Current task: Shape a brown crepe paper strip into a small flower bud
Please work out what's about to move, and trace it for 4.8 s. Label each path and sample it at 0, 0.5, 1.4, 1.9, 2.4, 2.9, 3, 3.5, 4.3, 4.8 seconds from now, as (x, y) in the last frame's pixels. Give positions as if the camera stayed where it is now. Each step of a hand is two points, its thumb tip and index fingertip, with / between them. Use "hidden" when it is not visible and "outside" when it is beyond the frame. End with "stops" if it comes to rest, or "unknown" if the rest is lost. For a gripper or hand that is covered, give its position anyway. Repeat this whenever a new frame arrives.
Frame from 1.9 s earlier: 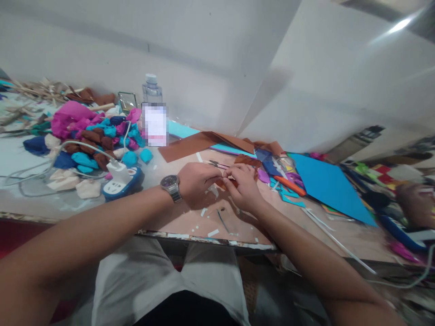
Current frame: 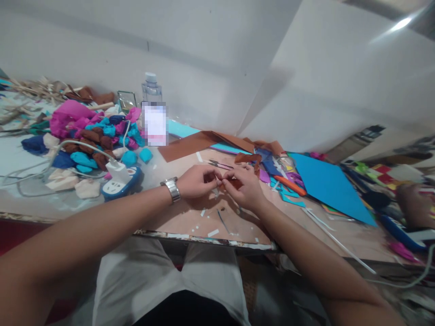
brown crepe paper strip: (222, 185) (221, 184) (221, 182) (222, 183) (207, 172) (210, 172) (211, 173) (213, 174) stops
left hand: (223, 183)/(221, 183) (221, 182)/(217, 186) (223, 178)/(218, 183) (218, 186)/(219, 185) (211, 163)/(204, 176) (213, 169)/(209, 175) (212, 169)/(209, 175) (211, 171)/(213, 176) (212, 170)/(210, 172) (212, 168)/(212, 171)
right hand: (223, 180)/(224, 182) (223, 180)/(224, 183) (222, 181)/(221, 181) (223, 180)/(223, 184) (210, 171)/(209, 173) (213, 171)/(213, 173) stops

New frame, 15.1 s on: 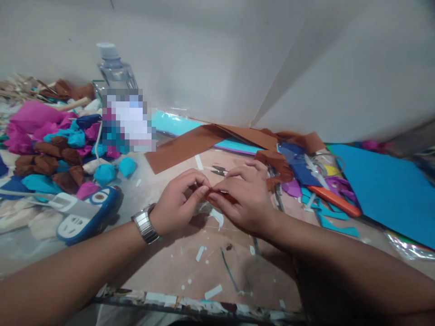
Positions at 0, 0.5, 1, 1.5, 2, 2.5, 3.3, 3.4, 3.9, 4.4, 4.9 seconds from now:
left hand: (210, 188)/(210, 191) (214, 187)/(211, 196) (214, 193)/(213, 195) (213, 193)/(212, 197) (213, 194)/(215, 195) (211, 191)/(212, 192) (213, 197)/(211, 197) (213, 195)/(211, 196) (211, 188)/(211, 192) (214, 187)/(211, 195) (218, 194)/(214, 192)

